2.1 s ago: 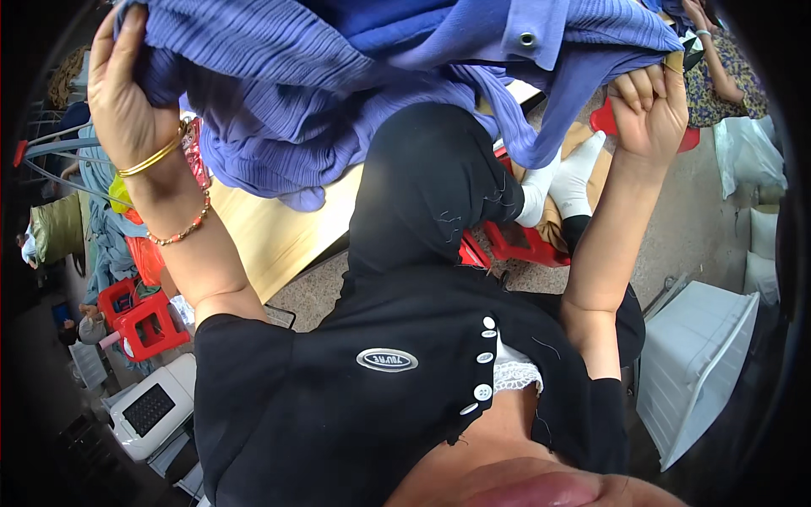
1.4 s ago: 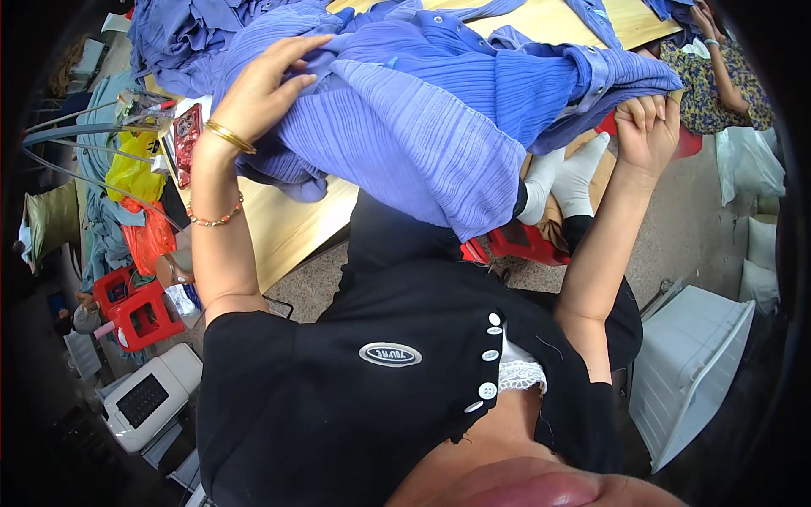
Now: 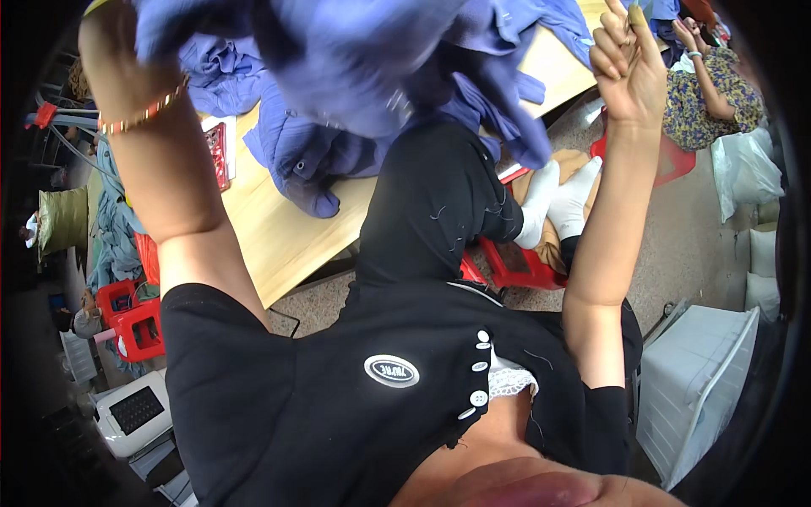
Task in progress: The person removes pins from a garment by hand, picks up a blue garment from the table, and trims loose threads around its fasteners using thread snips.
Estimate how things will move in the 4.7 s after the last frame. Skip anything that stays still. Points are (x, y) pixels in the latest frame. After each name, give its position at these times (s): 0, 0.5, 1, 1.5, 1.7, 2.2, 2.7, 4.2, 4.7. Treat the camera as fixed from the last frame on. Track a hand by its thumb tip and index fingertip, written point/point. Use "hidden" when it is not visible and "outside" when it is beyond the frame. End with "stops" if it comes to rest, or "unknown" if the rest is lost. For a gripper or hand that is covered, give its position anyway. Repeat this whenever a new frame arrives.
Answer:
blue ribbed garment with metal hooks: hidden hidden (440, 79) (523, 89) (426, 71) (549, 94) (534, 89) (430, 163) (430, 163)
black thread snips: (630, 5) (569, 29) (596, 58) (621, 80) (630, 88) (650, 109) (655, 115) (532, 168) (483, 172)
right hand: (644, 18)/(616, 7) (563, 29)/(523, 22) (594, 57)/(589, 88) (679, 52)/(674, 84) (682, 43)/(675, 73) (679, 60)/(671, 46) (689, 69)/(677, 56) (530, 177)/(527, 147) (480, 190)/(470, 149)

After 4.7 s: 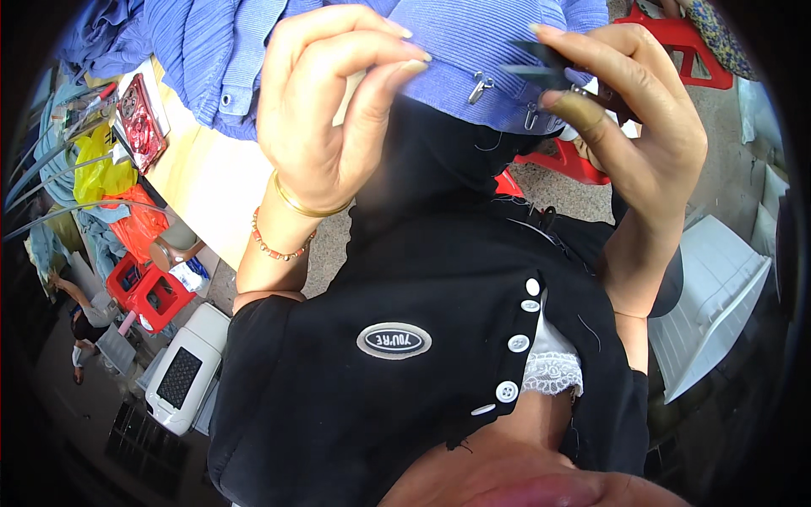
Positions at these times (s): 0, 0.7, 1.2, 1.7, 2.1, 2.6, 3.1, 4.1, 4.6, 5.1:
blue ribbed garment with metal hooks: (463, 51) (463, 51) (463, 51) (472, 41) (500, 45) (492, 33) (482, 32) (450, 37) (450, 37) (451, 24)
black thread snips: (577, 79) (530, 91) (623, 92) (612, 107) (604, 109) (563, 98) (537, 95) (588, 88) (571, 90) (528, 83)
left hand: (402, 53)/(400, 38) (452, 131)/(450, 115) (438, 82)/(422, 17) (350, 28)/outside (442, 79)/(475, 46) (481, 89)/(494, 78) (477, 104)/(485, 89) (324, 30)/outside (424, 53)/(429, 30) (435, 66)/(433, 52)
right hand: (563, 103)/(557, 33) (542, 117)/(522, 56) (585, 88)/(601, 38) (577, 120)/(603, 67) (569, 125)/(593, 68) (544, 115)/(569, 55) (534, 110)/(560, 67) (554, 101)/(570, 49) (543, 112)/(562, 47) (517, 97)/(524, 39)

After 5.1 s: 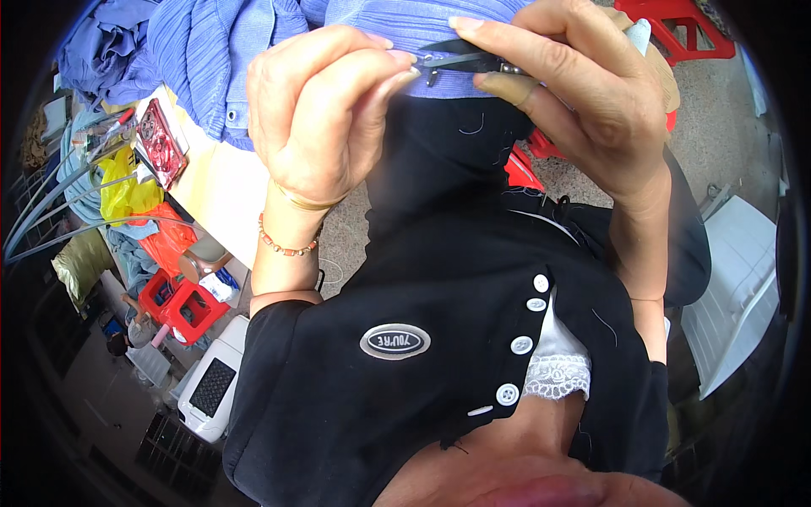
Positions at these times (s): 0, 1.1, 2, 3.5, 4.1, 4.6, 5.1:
blue ribbed garment with metal hooks: (405, 23) (403, 37) (365, 24) (377, 34) (476, 32) (470, 26) (477, 28)
black thread snips: (488, 61) (478, 76) (445, 39) (436, 32) (586, 70) (548, 85) (537, 81)
left hand: (397, 64)/(389, 51) (396, 91)/(386, 78) (296, 51)/(304, 39) (303, 39)/(321, 35) (441, 72)/(453, 42) (472, 83)/(468, 72) (463, 83)/(458, 68)
right hand: (485, 78)/(468, 19) (485, 68)/(482, 30) (463, 51)/(442, 6) (458, 24)/(476, 16) (559, 91)/(573, 31) (538, 98)/(550, 47) (532, 92)/(543, 51)

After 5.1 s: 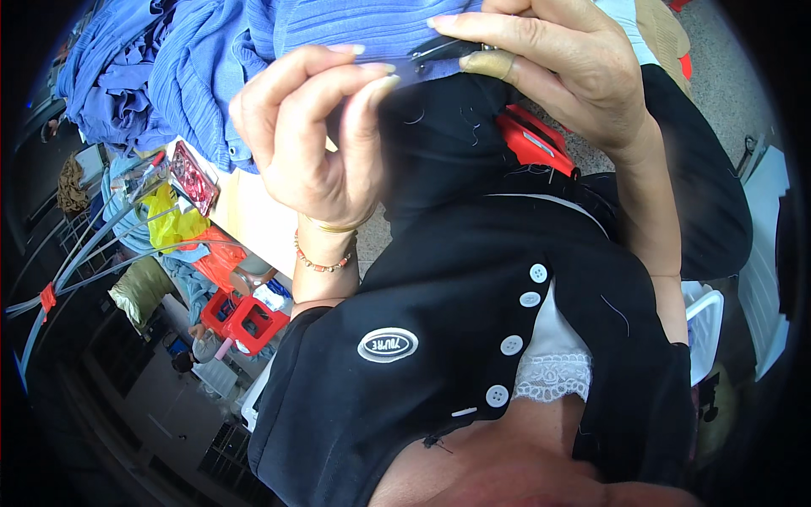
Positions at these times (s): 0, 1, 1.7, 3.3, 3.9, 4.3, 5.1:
blue ribbed garment with metal hooks: (374, 25) (362, 27) (357, 35) (334, 40) (330, 41) (335, 52) (383, 15)
black thread snips: (463, 49) (551, 13) (487, 14) (402, 37) (389, 43) (422, 16) (508, 9)
left hand: (386, 78)/(371, 68) (316, 67)/(276, 64) (354, 94)/(314, 60) (327, 75)/(316, 68) (372, 84)/(326, 69) (328, 79)/(309, 77) (389, 59)/(366, 22)
right hand: (471, 62)/(447, 18) (499, 28)/outside (470, 49)/outside (419, 57)/(370, 9) (417, 46)/(381, 17) (429, 38)/outside (495, 35)/outside

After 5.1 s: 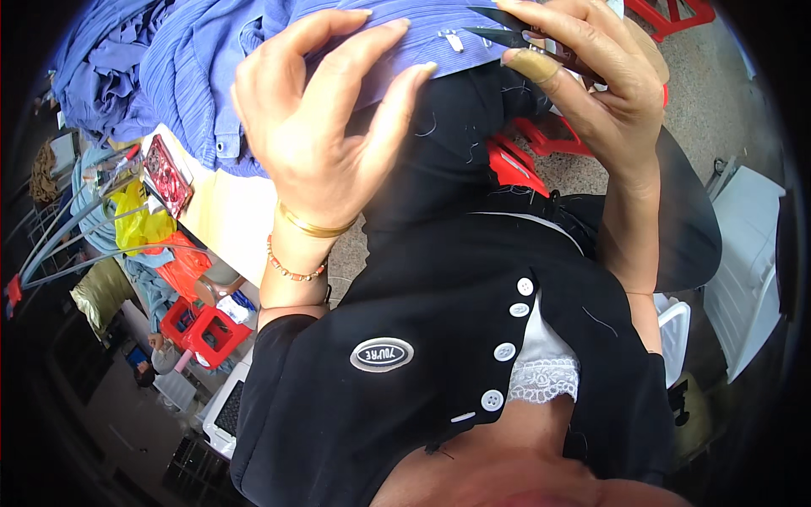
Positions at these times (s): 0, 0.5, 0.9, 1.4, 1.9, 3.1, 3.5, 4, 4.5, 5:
blue ribbed garment with metal hooks: (412, 25) (419, 13) (412, 10) (388, 31) (367, 52) (398, 33) (396, 29) (391, 42) (362, 45) (367, 39)
black thread snips: (532, 41) (515, 52) (493, 58) (576, 39) (530, 40) (483, 57) (454, 59) (553, 26) (517, 42) (511, 46)
left hand: (407, 69)/(398, 28) (408, 56)/(403, 45) (425, 65)/(416, 52) (355, 103)/(328, 79) (289, 103)/(287, 90) (374, 57)/(373, 50) (367, 54)/(373, 48) (360, 55)/(313, 36) (304, 84)/(282, 97) (357, 74)/(328, 30)
right hand: (514, 62)/outside (504, 74)/(504, 13) (491, 75)/(486, 17) (526, 47)/outside (505, 54)/(501, 1) (478, 78)/(467, 18) (461, 77)/(442, 22) (512, 41)/outside (498, 66)/(486, 16) (493, 72)/(477, 19)

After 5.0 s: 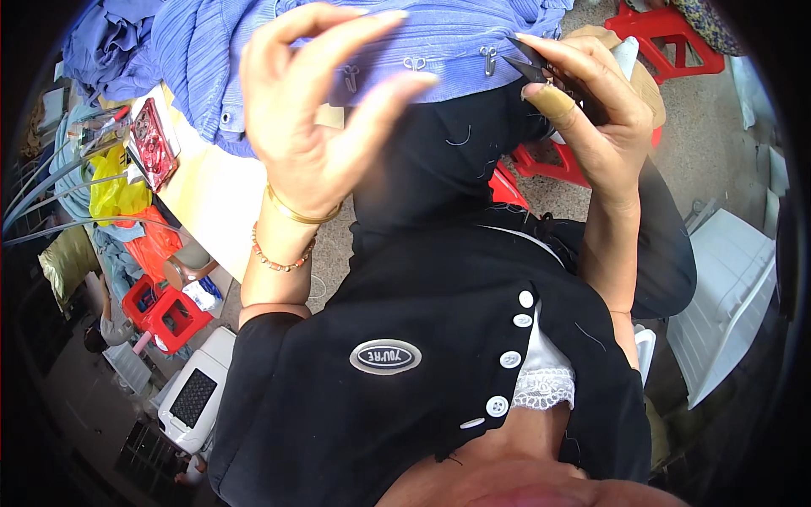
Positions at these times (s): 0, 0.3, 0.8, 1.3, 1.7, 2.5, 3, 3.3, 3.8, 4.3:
blue ribbed garment with metal hooks: (424, 35) (424, 35) (434, 38) (421, 26) (431, 23) (431, 23) outside (452, 6) (483, 2) (431, 13)
black thread snips: (551, 76) (558, 80) (510, 78) (474, 60) (525, 44) (577, 69) (560, 70) (550, 68) (527, 53) (564, 60)
left hand: (402, 69)/(389, 16) (421, 65)/(433, 38) (369, 48)/(382, 35) (363, 43)/(380, 31) (375, 48)/(374, 24) (426, 47)/(423, 30) (430, 28)/(467, 3) (425, 22)/(447, 13) (484, 22)/(481, 6) (410, 97)/(410, 49)
right hand: (528, 96)/(526, 43) (530, 100)/(533, 45) (505, 104)/(490, 44) (477, 78)/(474, 22) (511, 62)/(517, 12) (551, 87)/(570, 32) (539, 90)/(554, 36) (536, 87)/(542, 33) (518, 70)/(516, 22) (545, 71)/(549, 32)

